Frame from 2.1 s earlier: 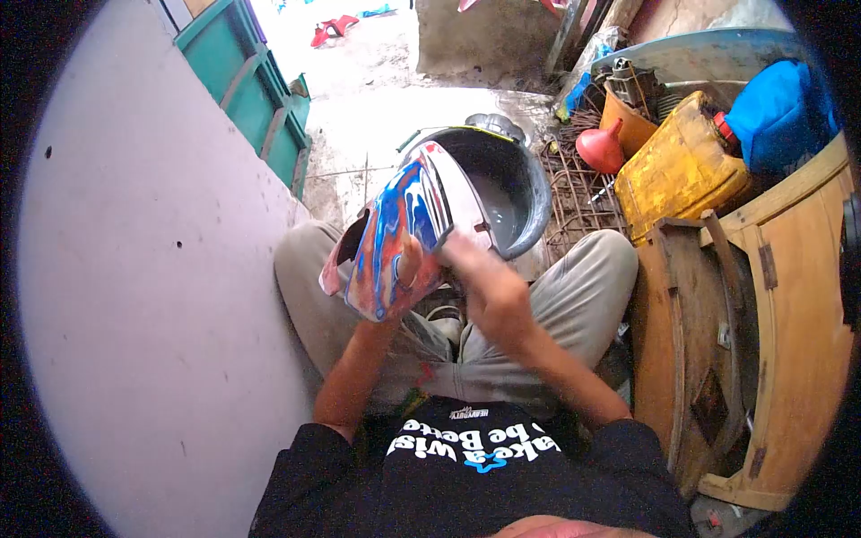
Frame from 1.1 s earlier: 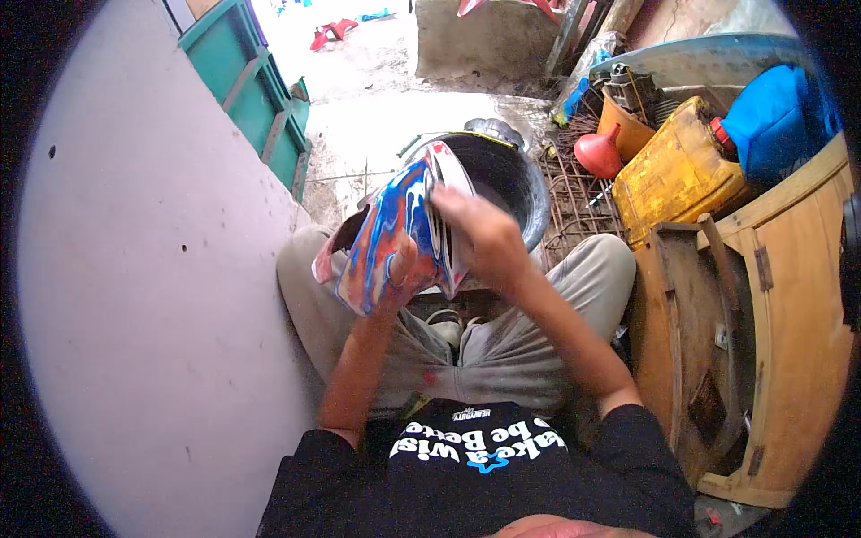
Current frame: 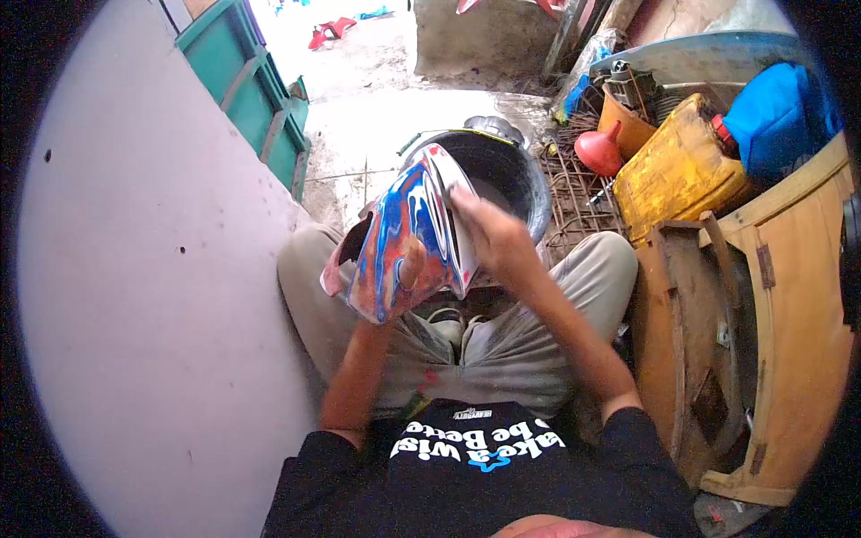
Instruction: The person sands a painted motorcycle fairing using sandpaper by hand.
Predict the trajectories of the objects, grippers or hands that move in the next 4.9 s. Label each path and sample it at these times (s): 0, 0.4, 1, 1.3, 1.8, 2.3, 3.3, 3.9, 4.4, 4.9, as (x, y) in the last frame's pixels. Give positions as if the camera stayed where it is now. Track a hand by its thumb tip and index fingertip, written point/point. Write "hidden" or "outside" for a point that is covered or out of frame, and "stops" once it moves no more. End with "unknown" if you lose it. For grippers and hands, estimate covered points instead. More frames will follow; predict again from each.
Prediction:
small folded piece of sandpaper: (451, 192) (449, 156) (457, 161) (452, 170) (458, 168) (429, 186) (437, 170) (431, 157) (457, 167) (404, 218)
left hand: (369, 249)/(405, 214) (373, 254)/(406, 218) (370, 263)/(402, 229) (375, 248)/(405, 216) (382, 245)/(410, 213) (380, 255)/(407, 221) (383, 259)/(410, 219) (387, 259)/(415, 217) (389, 264)/(414, 224) (386, 271)/(412, 225)
right hand: (470, 221)/(456, 195) (453, 187)/(442, 167) (459, 182)/(450, 169) (460, 194)/(448, 177) (466, 196)/(451, 175) (467, 200)/(443, 173) (460, 199)/(438, 178) (453, 184)/(430, 165) (474, 196)/(456, 174) (446, 226)/(424, 203)

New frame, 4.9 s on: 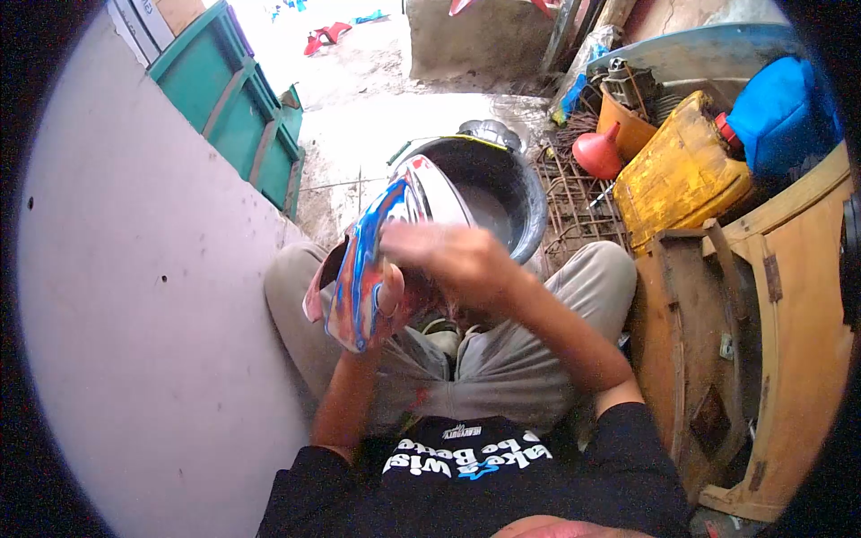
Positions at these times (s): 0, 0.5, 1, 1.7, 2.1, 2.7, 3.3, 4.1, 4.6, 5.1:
small folded piece of sandpaper: (381, 238) (401, 219) (412, 193) (375, 250) (413, 179) (409, 187) (393, 206) (389, 206) (416, 173) (385, 224)
right hand: (426, 245)/(400, 222) (439, 229)/(417, 206) (438, 226)/(416, 205) (420, 250)/(389, 227) (441, 212)/(418, 192) (442, 215)/(418, 190) (432, 220)/(407, 200) (425, 224)/(400, 203) (433, 208)/(411, 188) (426, 231)/(399, 211)

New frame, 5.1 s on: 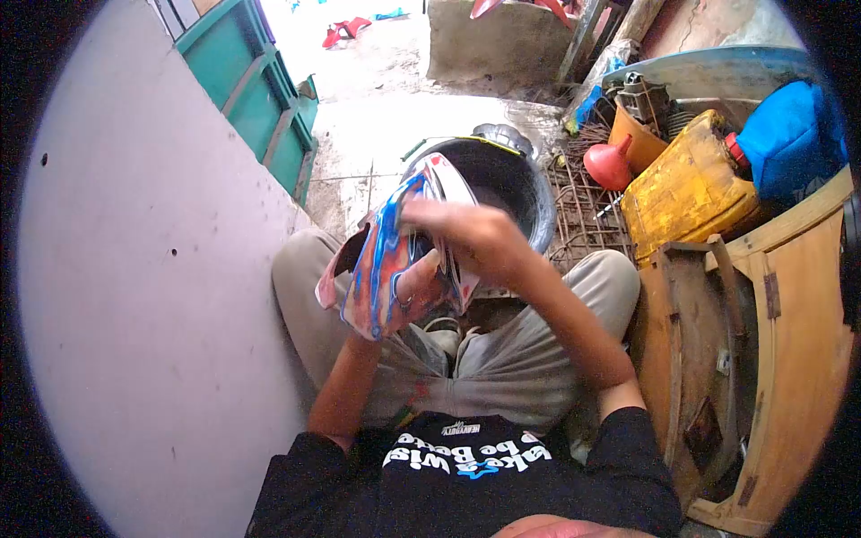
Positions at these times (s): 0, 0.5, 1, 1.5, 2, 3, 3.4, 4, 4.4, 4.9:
blue, red and white painted motorcycle fairing: hidden hidden hidden hidden (404, 248) (393, 247) (397, 251) (390, 247) (385, 245) (380, 245)
small folded piece of sandpaper: (402, 215) (396, 218) (419, 184) (382, 276) (422, 182) (416, 264) (441, 221) (424, 253) (419, 229) (392, 225)
right hand: (442, 225)/(417, 203) (433, 240)/(406, 214) (439, 218)/(417, 191) (425, 267)/(394, 242) (440, 214)/(417, 192) (446, 275)/(425, 242) (456, 258)/(438, 228) (452, 275)/(427, 247) (447, 251)/(422, 229) (427, 237)/(399, 216)

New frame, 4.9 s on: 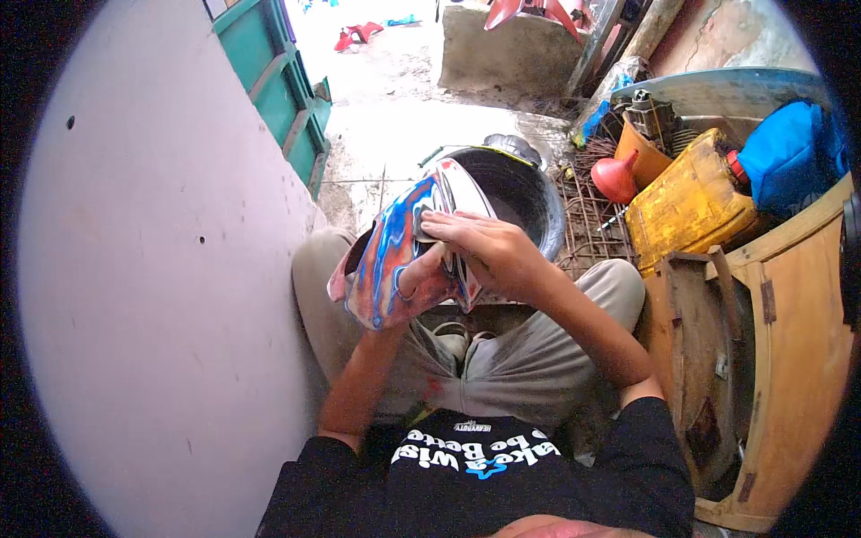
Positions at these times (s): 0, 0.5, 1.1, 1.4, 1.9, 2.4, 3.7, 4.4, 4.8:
blue, red and white painted motorcycle fairing: (410, 245) (428, 247) (436, 249) (434, 251) (429, 251) (429, 255) (432, 253) stops
small folded piece of sandpaper: (422, 226) (461, 180) (457, 179) (457, 184) (431, 210) (416, 235) (420, 224) (424, 209) (459, 181)
left hand: (459, 277)/(451, 242) (450, 283)/(435, 210) (471, 283)/(466, 221) (465, 291)/(455, 227) (476, 278)/(451, 223) (471, 288)/(460, 222) (473, 286)/(463, 221) (478, 284)/(462, 214) (475, 287)/(468, 230)
right hand: (454, 239)/(430, 217) (482, 211)/(464, 188) (476, 206)/(461, 181) (469, 217)/(453, 196) (462, 227)/(440, 209) (460, 239)/(435, 219) (462, 230)/(435, 210) (459, 228)/(436, 207) (470, 216)/(451, 193)

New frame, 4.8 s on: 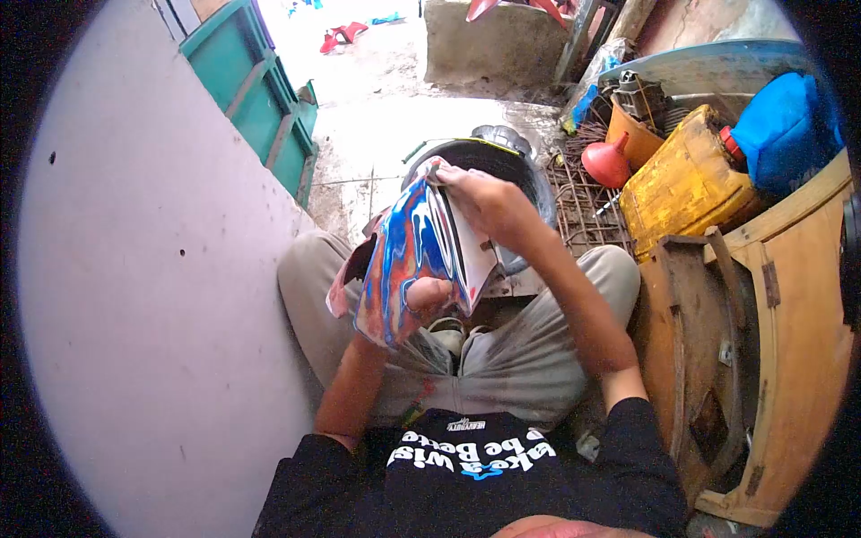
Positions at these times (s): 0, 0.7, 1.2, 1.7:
small folded piece of sandpaper: (435, 175) (411, 202) (418, 195) (479, 184)
left hand: (450, 283)/(443, 225) (436, 293)/(434, 228) (435, 299)/(434, 227) (449, 282)/(442, 214)
right hand: (448, 210)/(427, 189) (447, 223)/(425, 202) (444, 225)/(422, 202) (481, 186)/(483, 185)

